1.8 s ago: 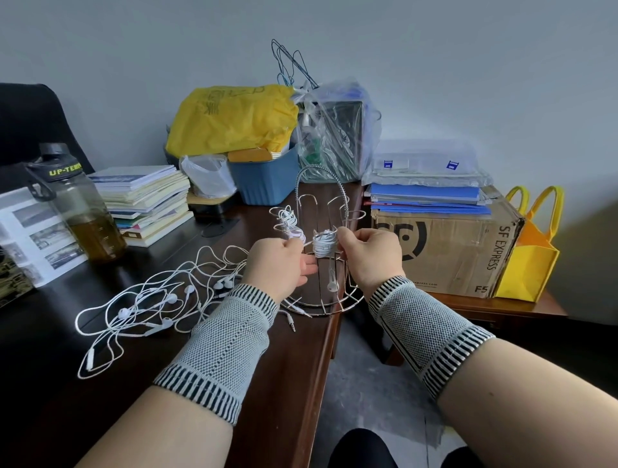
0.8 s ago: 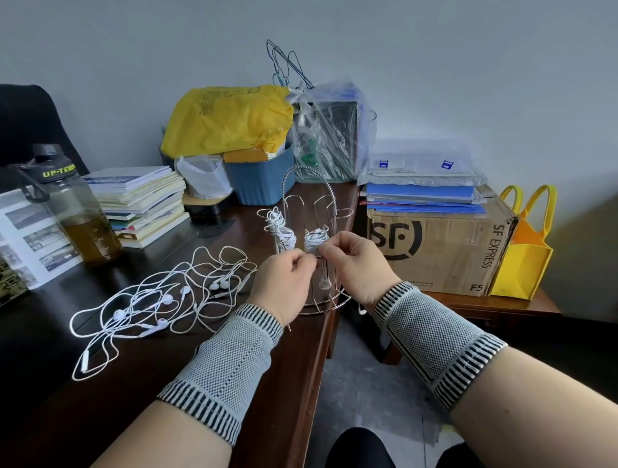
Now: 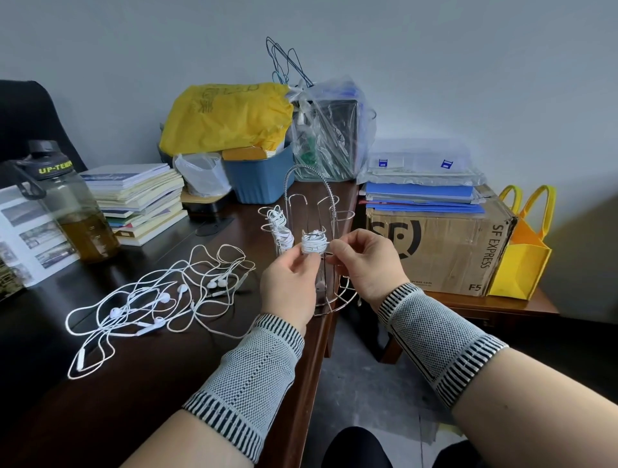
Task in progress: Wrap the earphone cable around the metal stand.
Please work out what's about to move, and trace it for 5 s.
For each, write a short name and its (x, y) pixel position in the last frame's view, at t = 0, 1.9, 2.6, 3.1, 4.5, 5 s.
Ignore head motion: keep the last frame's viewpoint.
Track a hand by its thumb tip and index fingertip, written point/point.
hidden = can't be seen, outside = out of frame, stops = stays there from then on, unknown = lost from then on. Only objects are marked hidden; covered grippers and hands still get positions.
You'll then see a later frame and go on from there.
white earphones: (314, 243) hidden (325, 242) (324, 243) (326, 243) (335, 244)
left hand: (319, 250)/(318, 244) (327, 255)/(328, 251) (326, 240)/(328, 247) (324, 237)/(328, 254) (322, 238)/(327, 246) (333, 239)/(338, 246)
right hand: (330, 242)/(334, 250) (301, 246)/(312, 251) (354, 237)/(358, 239) (355, 234)/(355, 236) unknown

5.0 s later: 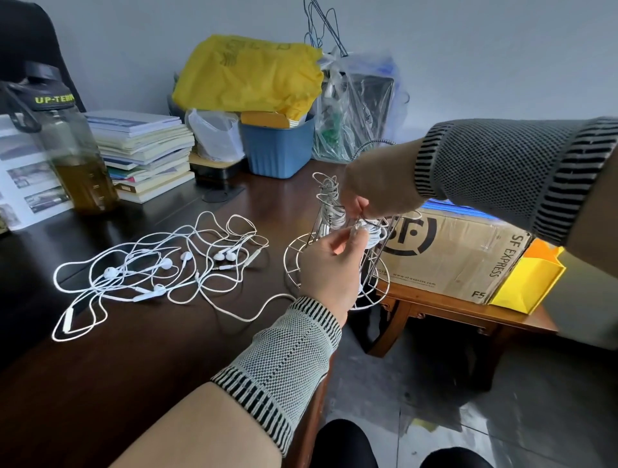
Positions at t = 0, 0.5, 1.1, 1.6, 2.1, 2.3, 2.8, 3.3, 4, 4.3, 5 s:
white earphones: (368, 232) (354, 228) (348, 226) (349, 227) (349, 229) (349, 229) (348, 229) (351, 219) (348, 215) (353, 213) (342, 213)
left hand: (367, 225)/(370, 235) (350, 225)/(355, 234) (346, 221)/(341, 226) (335, 213)/(333, 231) (327, 232)/(329, 243) (333, 228)/(343, 241) (340, 198)/(342, 243) (349, 205)/(351, 217) (334, 205)/(331, 227) (346, 216)/(342, 218) (339, 253)/(339, 251)

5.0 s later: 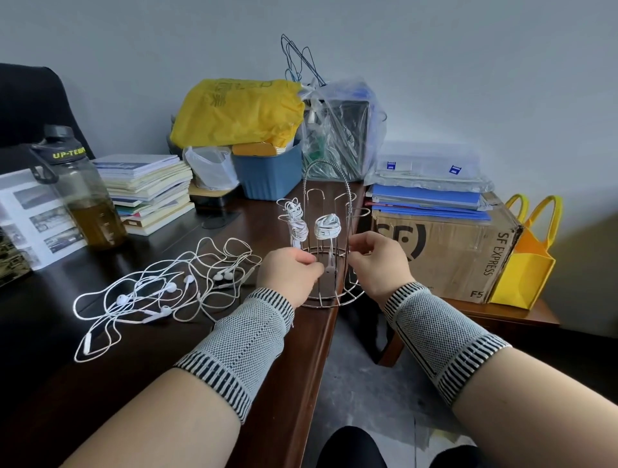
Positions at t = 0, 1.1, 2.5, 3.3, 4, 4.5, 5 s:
metal wire stand: (326, 239) (316, 238) (309, 227) stops
white earphones: (220, 276) (220, 276) (220, 276) (220, 276) (216, 277) (228, 276) (211, 246)
left hand: (322, 263)/(322, 261) (324, 262)/(325, 271) (280, 276)/(278, 273) (281, 277)/(290, 263) (206, 276)/(219, 269) (234, 265)/(227, 270) (215, 207)/(221, 208)
right hand: (354, 251)/(346, 241) (333, 273)/(325, 266) (295, 276)/(333, 254) (297, 270)/(322, 269) (272, 271)/(261, 270) (265, 275)/(258, 276) (266, 252)/(259, 250)

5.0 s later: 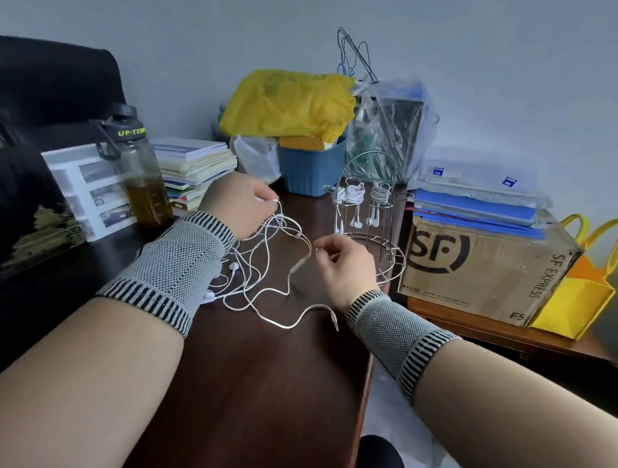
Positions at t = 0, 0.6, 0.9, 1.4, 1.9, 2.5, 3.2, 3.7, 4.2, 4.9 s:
white earphones: (275, 236) (336, 236) (343, 226) (342, 217) (375, 270) (357, 256) (384, 259) (365, 202) (364, 202) (363, 234)
white earphones: (222, 275) (222, 275) (269, 283) (255, 276) (223, 274) (270, 297) stops
left hand: (274, 197)/(278, 199) (322, 158)/(324, 172) (340, 205)/(332, 221) (299, 183)/(283, 204) (218, 200)/(212, 226) (321, 215)/(328, 197) (398, 265)/(393, 266) (338, 204)/(342, 200) (335, 189)/(335, 192) (372, 188)/(363, 200)
right hand: (319, 249)/(312, 246) (335, 199)/(339, 208) (365, 185)/(362, 189) (397, 185)/(399, 192) (421, 196)/(421, 201) (400, 151)/(398, 156) (443, 145)/(443, 148) (479, 203)/(482, 205) (492, 226)/(498, 232) (371, 228)/(379, 230)

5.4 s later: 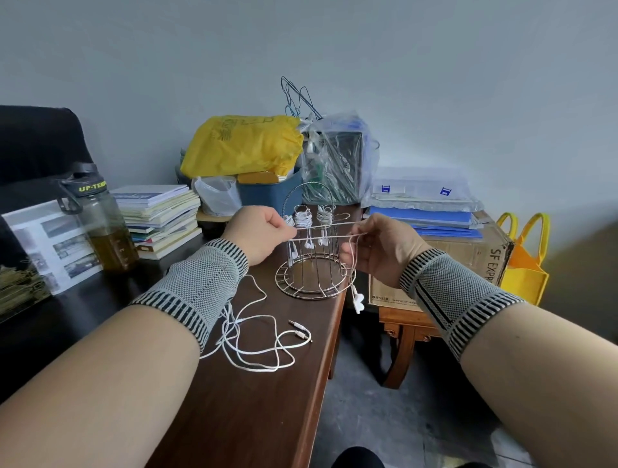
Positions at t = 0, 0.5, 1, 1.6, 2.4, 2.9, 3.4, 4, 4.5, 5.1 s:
white earphones: (309, 238) (323, 252) (332, 247) (327, 250) (325, 246) (326, 251) (329, 254) stops
left hand: (294, 228)/(284, 235) (327, 236)/(338, 239) (331, 233)/(323, 239) (329, 235)/(327, 241) (325, 239)/(318, 248) (324, 237)/(322, 246) (328, 251)/(321, 265) (337, 254)/(341, 251) (333, 236)/(341, 230) (338, 239)/(338, 247)
right hand: (356, 232)/(353, 233) (332, 232)/(327, 231) (340, 248)/(341, 249) (338, 246)/(339, 230) (348, 219)/(354, 234) (334, 243)/(338, 247) (347, 204)/(354, 219) (356, 202)/(355, 214) (353, 210)/(354, 221) (350, 209)/(354, 221)

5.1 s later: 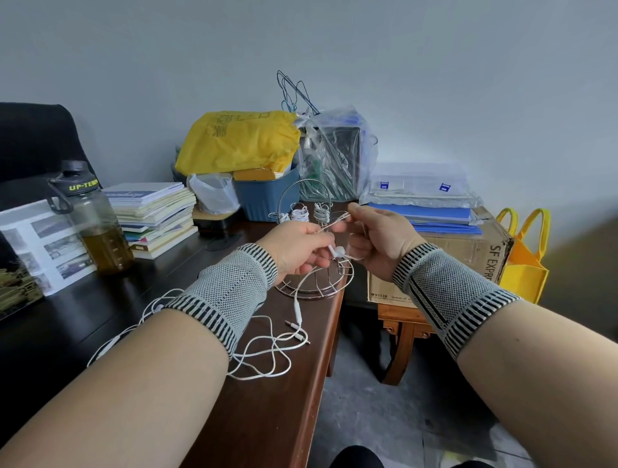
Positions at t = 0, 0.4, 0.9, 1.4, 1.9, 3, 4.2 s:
white earphones: (326, 253) (324, 251) (312, 247) (310, 254) (287, 283) (240, 265) (256, 294)
left hand: (334, 238)/(334, 246) (321, 241)/(320, 245) (315, 228)/(315, 231) (320, 226)/(314, 237) (311, 234)/(322, 239) (256, 202)/(264, 216) (275, 251)/(283, 261)
right hand: (346, 207)/(351, 219) (344, 213)/(351, 225) (327, 250)/(327, 245) (315, 273)/(323, 278) (292, 247)/(306, 236) (306, 196)/(307, 200) (295, 211)/(298, 212)

